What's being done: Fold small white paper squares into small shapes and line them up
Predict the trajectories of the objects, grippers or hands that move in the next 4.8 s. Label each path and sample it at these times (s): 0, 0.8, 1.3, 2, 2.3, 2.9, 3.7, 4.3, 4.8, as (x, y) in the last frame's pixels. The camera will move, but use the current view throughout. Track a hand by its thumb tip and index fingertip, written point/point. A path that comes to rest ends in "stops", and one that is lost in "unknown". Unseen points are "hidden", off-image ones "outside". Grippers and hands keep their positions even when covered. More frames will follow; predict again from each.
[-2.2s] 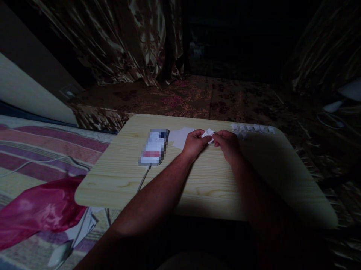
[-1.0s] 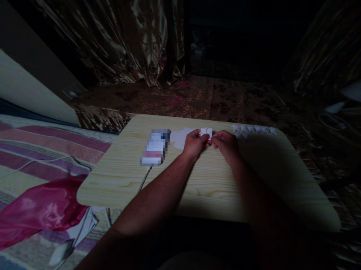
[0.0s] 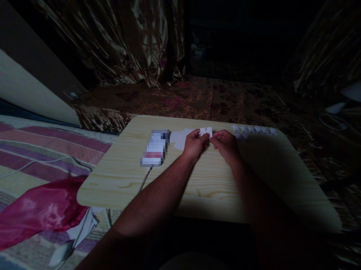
small folded white paper: (206, 133) (207, 134) (207, 134) (206, 133) (207, 134) (207, 135) (211, 142) (213, 147) (213, 149)
left hand: (211, 134)/(206, 136) (213, 136)/(209, 138) (213, 137)/(209, 138) (212, 135)/(208, 137) (212, 137)/(208, 137) (211, 138)/(208, 137) (215, 142)/(212, 142) (214, 146)/(213, 147) (214, 146)/(212, 148)
right hand: (211, 138)/(214, 136) (212, 139)/(212, 142) (212, 139)/(213, 142) (211, 140)/(213, 137) (212, 138)/(214, 135) (213, 139)/(212, 137) (216, 143)/(215, 142) stops

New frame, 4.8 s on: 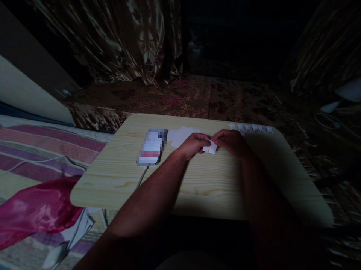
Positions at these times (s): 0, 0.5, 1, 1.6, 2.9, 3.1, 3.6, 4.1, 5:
left hand: (211, 144)/(209, 146) (212, 144)/(210, 145) (212, 143)/(209, 144) (213, 147)/(210, 148) (211, 151)/(213, 150) (212, 151)/(212, 150) (212, 151)/(211, 150) stops

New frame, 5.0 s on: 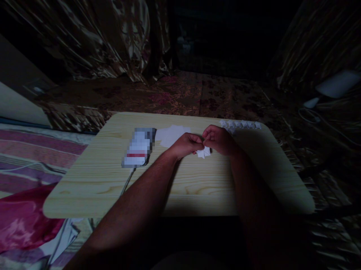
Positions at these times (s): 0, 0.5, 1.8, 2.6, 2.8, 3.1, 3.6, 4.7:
small folded white paper: (204, 151) (203, 151) (203, 133) stops
left hand: (204, 148)/(202, 149) (205, 147)/(202, 147) (201, 134)/(196, 135) stops
right hand: (205, 144)/(204, 137) (205, 143)/(204, 136) (204, 137)/(203, 137) stops

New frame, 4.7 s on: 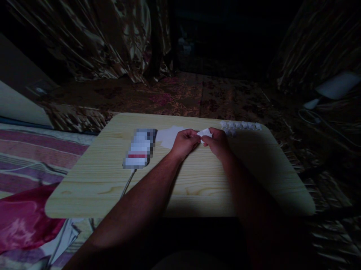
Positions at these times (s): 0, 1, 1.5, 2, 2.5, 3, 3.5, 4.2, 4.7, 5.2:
small folded white paper: (204, 134) (204, 134) (203, 139) (201, 133) (198, 129) (199, 130) (200, 133) (201, 135) (198, 132) (194, 126)
right hand: (203, 138)/(202, 138) (202, 137)/(201, 138) (200, 142)/(201, 142) (202, 135)/(204, 132) (203, 131)/(206, 128) (204, 134)/(204, 137) (205, 137)/(206, 140) (204, 138)/(205, 140) (204, 136)/(205, 138) (204, 133)/(205, 131)

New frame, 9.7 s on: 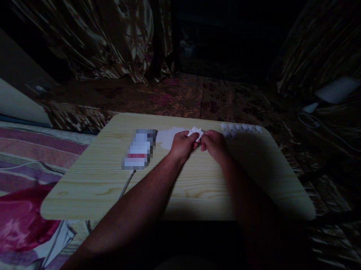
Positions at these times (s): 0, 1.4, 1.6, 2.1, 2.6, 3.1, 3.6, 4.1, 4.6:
left hand: (201, 134)/(198, 139) (201, 137)/(198, 138) (201, 137)/(198, 139) (200, 137)/(198, 138) (201, 137)/(197, 139) (200, 137)/(197, 139) (201, 137)/(198, 138) (204, 140)/(198, 142) (205, 141)/(201, 140)

